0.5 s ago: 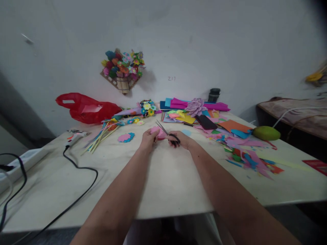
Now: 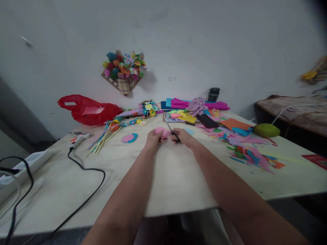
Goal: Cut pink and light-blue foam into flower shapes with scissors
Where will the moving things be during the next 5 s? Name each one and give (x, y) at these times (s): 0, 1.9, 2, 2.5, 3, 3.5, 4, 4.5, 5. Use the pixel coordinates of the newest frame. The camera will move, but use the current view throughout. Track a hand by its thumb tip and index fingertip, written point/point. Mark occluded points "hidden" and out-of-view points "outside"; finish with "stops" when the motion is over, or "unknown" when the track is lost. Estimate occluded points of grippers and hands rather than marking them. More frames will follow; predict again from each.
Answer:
left hand: (166, 130)/(162, 133) (169, 132)/(165, 135) (170, 132)/(166, 135) (165, 128)/(162, 132) (163, 128)/(160, 129) stops
right hand: (167, 138)/(170, 135) (171, 133)/(171, 127) (171, 133)/(171, 127) (171, 134)/(171, 128) (167, 133)/(170, 137) stops

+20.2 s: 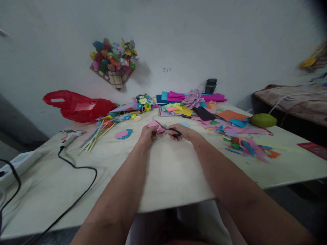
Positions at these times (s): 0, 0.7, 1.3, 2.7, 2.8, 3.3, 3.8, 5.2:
black-handled scissors: (167, 129) (167, 129) (167, 128) (166, 128) (166, 128) (166, 127) (166, 127) (173, 120)
pink foam flower cutout: (156, 127) (157, 126) (159, 127) (159, 128) (159, 128) (159, 129) (158, 129) (163, 130)
right hand: (164, 133)/(170, 136) (164, 132)/(169, 134) (164, 131)/(168, 133) (161, 131)/(166, 133) (161, 131)/(166, 133) (161, 131)/(167, 133) (161, 131)/(167, 133) (166, 125)/(168, 121)

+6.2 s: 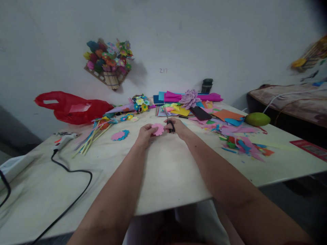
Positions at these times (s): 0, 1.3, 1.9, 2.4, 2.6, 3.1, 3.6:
black-handled scissors: (169, 120) (163, 126) stops
pink foam flower cutout: (158, 129) (151, 125) stops
left hand: (160, 127)/(156, 130) (155, 123)/(153, 124) (153, 123)/(151, 123) stops
right hand: (164, 127)/(165, 122) (159, 129)/(163, 132) stops

